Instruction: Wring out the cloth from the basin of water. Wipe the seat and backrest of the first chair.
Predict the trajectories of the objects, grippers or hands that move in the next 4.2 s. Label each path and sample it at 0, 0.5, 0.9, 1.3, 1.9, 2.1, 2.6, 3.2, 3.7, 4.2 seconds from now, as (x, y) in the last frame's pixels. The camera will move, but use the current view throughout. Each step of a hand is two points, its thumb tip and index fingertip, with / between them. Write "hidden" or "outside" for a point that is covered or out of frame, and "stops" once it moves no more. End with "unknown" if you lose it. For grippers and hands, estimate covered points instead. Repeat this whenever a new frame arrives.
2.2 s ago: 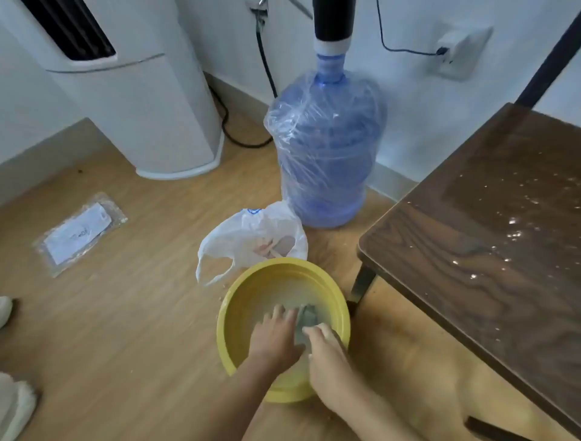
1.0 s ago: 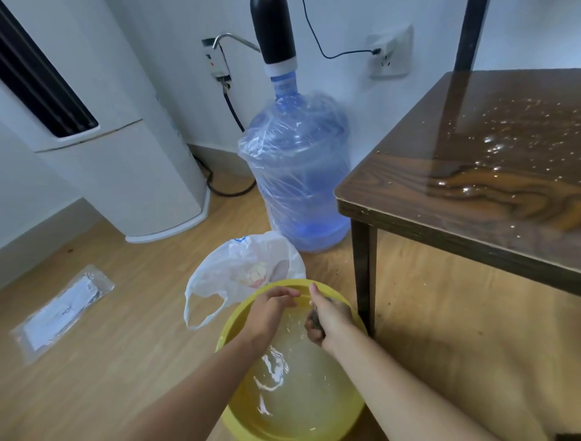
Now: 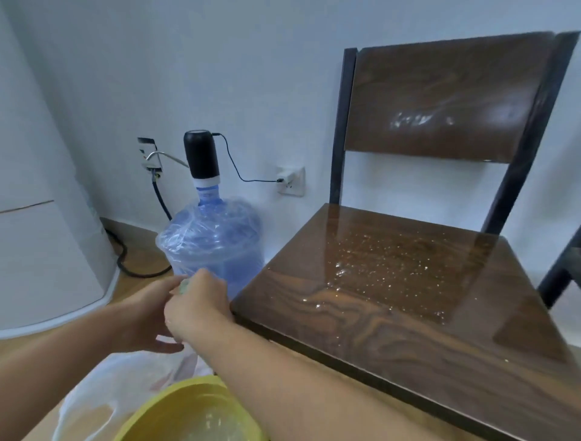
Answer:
small green cloth: (184, 287) (428, 204) (386, 246) (382, 386) (387, 211) (351, 232) (392, 273) (328, 221) (285, 324) (249, 307)
left hand: (195, 283)/(198, 307) (283, 241)/(283, 266) (260, 254)/(271, 268) (259, 272)/(274, 273) (254, 272)/(266, 287) (250, 272)/(268, 286) (251, 271)/(267, 284) (249, 276)/(272, 285) (234, 269)/(267, 282) (233, 269)/(265, 284)
right hand: (182, 297)/(196, 279) (425, 209)/(431, 198) (388, 245)/(374, 236) (393, 388)/(362, 372) (386, 209)/(384, 203) (353, 232)/(344, 221) (395, 269)/(375, 256) (331, 219)/(323, 212) (281, 318)/(258, 311) (274, 301)/(241, 311)

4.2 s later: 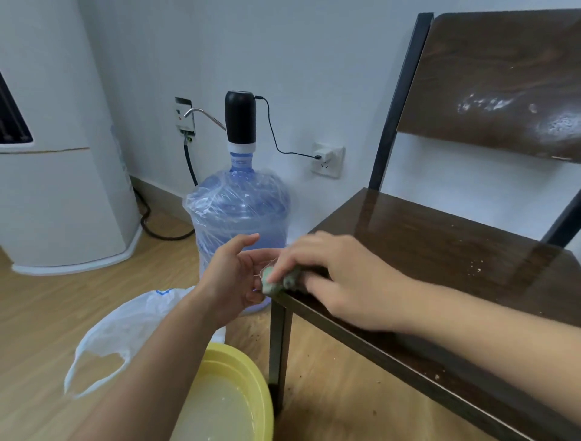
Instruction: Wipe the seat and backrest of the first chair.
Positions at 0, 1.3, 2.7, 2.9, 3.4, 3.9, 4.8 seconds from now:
small green cloth: (280, 280) (465, 232) outside (544, 235) outside outside (558, 294)
left hand: (261, 239)/(292, 261) (286, 265)/(307, 265) (403, 286)/(406, 262) (409, 288)/(416, 264) (409, 281)/(416, 255) (418, 290)/(424, 270) (355, 262)/(373, 244)
right hand: (308, 279)/(271, 282) (467, 232)/(457, 221) outside/(570, 230) (542, 231)/(541, 219) (579, 366)/(553, 341) outside (535, 273)/(517, 265)

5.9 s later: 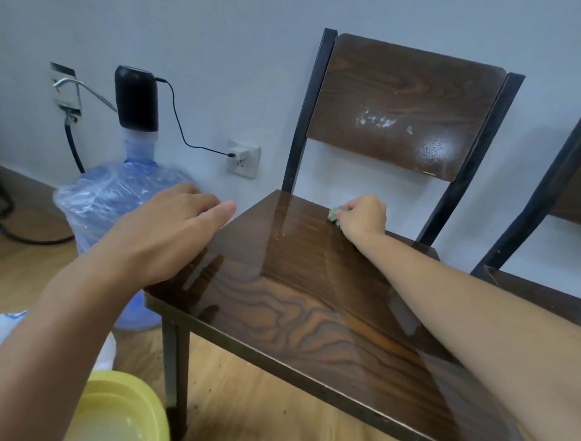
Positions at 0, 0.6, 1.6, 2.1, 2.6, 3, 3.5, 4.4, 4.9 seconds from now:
small green cloth: (335, 216) (297, 314) outside (456, 222) (388, 138) (371, 146) (406, 59) (331, 76) (368, 142)
left hand: (229, 197)/(226, 223) (226, 203)/(217, 231) (299, 254)/(303, 243) (292, 212)/(300, 219) (295, 105)/(296, 118) (301, 112)/(307, 135) (300, 111)/(308, 132) stops
right hand: (342, 207)/(342, 209) (288, 306)/(275, 294) outside/(510, 435) (454, 213)/(447, 199) (411, 140)/(394, 132) (389, 140)/(376, 147) (424, 63)/(410, 57) (356, 70)/(343, 72) (388, 147)/(373, 142)

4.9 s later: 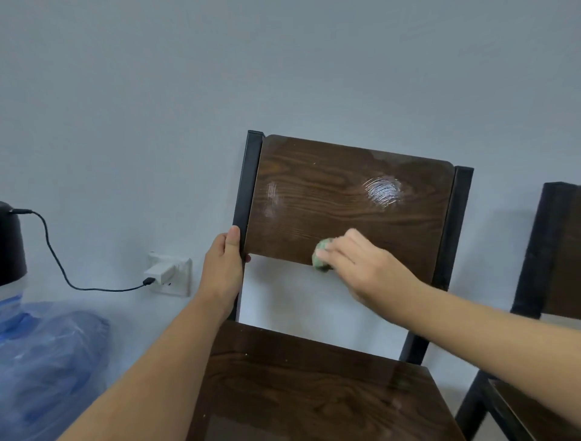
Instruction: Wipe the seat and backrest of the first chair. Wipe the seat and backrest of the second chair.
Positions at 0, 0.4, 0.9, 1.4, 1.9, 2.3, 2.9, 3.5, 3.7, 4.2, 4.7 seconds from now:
small green cloth: (322, 255) (361, 258) (423, 288) outside outside hidden outside hidden outside (555, 410) hidden
left hand: (230, 225)/(246, 238) (229, 226)/(245, 242) (264, 253)/(244, 257) (526, 427)/(523, 411) outside outside outside outside outside outside outside
right hand: (347, 258)/(328, 254) (387, 249)/(370, 256) (447, 295)/(428, 297) outside outside outside outside unknown

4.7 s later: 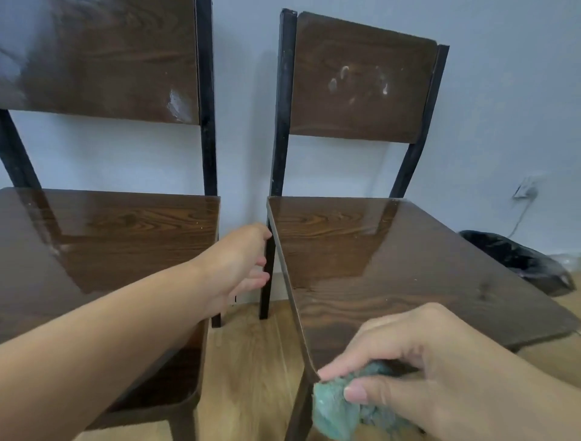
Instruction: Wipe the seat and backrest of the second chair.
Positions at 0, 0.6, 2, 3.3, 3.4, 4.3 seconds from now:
small green cloth: (352, 404) (444, 239) (406, 292) (404, 200) (404, 200) (403, 241)
left hand: (271, 231)/(266, 240) (285, 259)/(284, 263) (290, 271)/(287, 276) (294, 239)/(291, 248) (292, 235)/(288, 243) (291, 249)/(281, 253)
right hand: (336, 390)/(312, 379) (452, 234)/(444, 231) (399, 274)/(391, 275) (404, 189)/(405, 190) (403, 189)/(404, 190) (398, 231)/(391, 231)

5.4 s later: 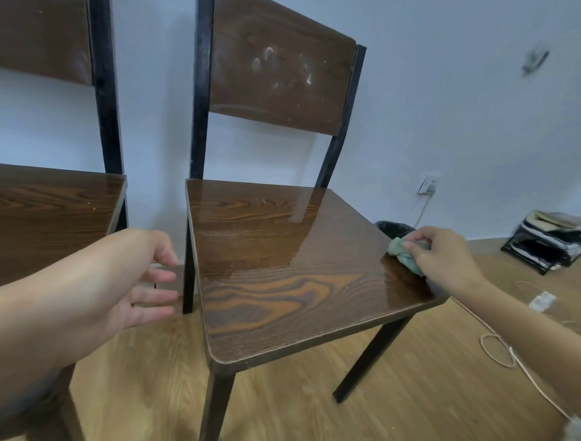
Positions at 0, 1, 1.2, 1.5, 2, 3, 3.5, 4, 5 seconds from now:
small green cloth: (408, 254) (320, 188) (276, 181) (266, 194) (235, 289) (292, 191) (222, 212) (223, 334) (356, 150)
left hand: (175, 270)/(183, 260) (201, 242)/(204, 243) (200, 238)/(204, 241) (193, 238)/(195, 240) (178, 242)/(176, 241) (187, 245)/(188, 246) (177, 246)/(159, 235) (170, 219)/(164, 224) (191, 184)/(181, 181)
right hand: (404, 242)/(400, 243) (323, 185)/(323, 182) (281, 177)/(278, 171) (267, 187)/(260, 181) (236, 278)/(219, 271) (296, 183)/(299, 185) (222, 201)/(216, 196) (222, 310)/(201, 308) (356, 140)/(355, 138)

